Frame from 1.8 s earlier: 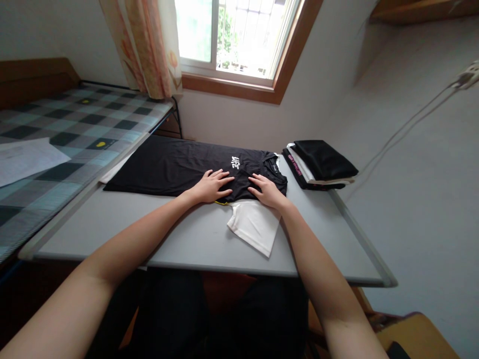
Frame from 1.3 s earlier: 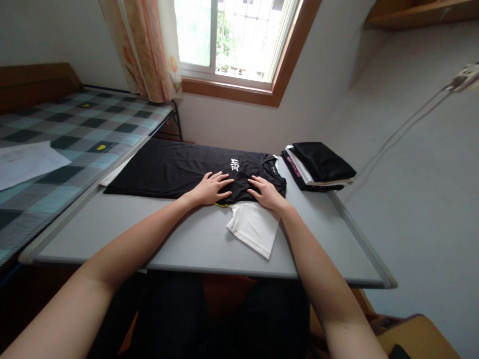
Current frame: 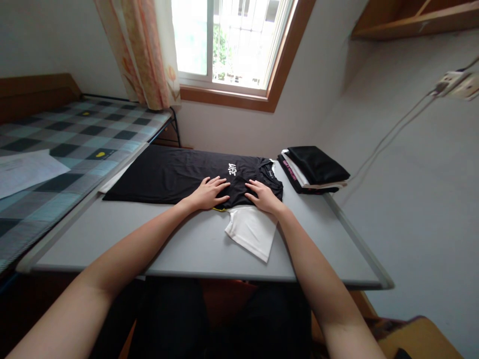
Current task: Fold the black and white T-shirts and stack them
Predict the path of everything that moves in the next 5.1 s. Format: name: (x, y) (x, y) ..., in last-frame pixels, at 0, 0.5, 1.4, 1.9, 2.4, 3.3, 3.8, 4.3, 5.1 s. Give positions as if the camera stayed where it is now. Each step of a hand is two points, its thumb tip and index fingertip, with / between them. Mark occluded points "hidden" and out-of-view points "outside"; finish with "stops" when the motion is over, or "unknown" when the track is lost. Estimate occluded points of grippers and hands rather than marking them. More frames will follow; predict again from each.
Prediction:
black T-shirt with white logo: (198, 175) (198, 175) (201, 179) (200, 187) (200, 196) (196, 200) (198, 202) (198, 201) (198, 198)
white T-shirt: (252, 230) (252, 230) (253, 231) (255, 251) (260, 263) stops
left hand: (229, 197)/(231, 183) (228, 198)/(230, 185) (214, 181)/(209, 170) (213, 195)/(210, 181) (186, 179)/(184, 171) (180, 179)/(178, 171) stops
right hand: (245, 194)/(243, 184) (246, 193)/(244, 184) (241, 193)/(244, 180) (243, 208)/(246, 192) (255, 192)/(256, 190) (254, 155)/(256, 157) (251, 155)/(251, 152) unknown

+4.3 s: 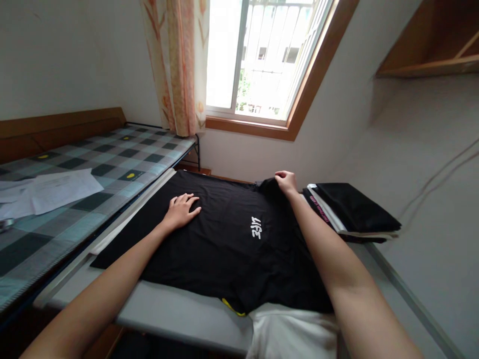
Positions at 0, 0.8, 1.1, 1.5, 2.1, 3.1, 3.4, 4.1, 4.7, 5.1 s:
left hand: (199, 207)/(199, 199) (198, 207)/(198, 199) (198, 208)/(198, 199) (208, 212)/(210, 205) (249, 214)/(251, 209) (254, 223)/(255, 208) (253, 220)/(253, 208) (240, 222)/(242, 211) (181, 199)/(178, 192) (201, 241)/(197, 238)

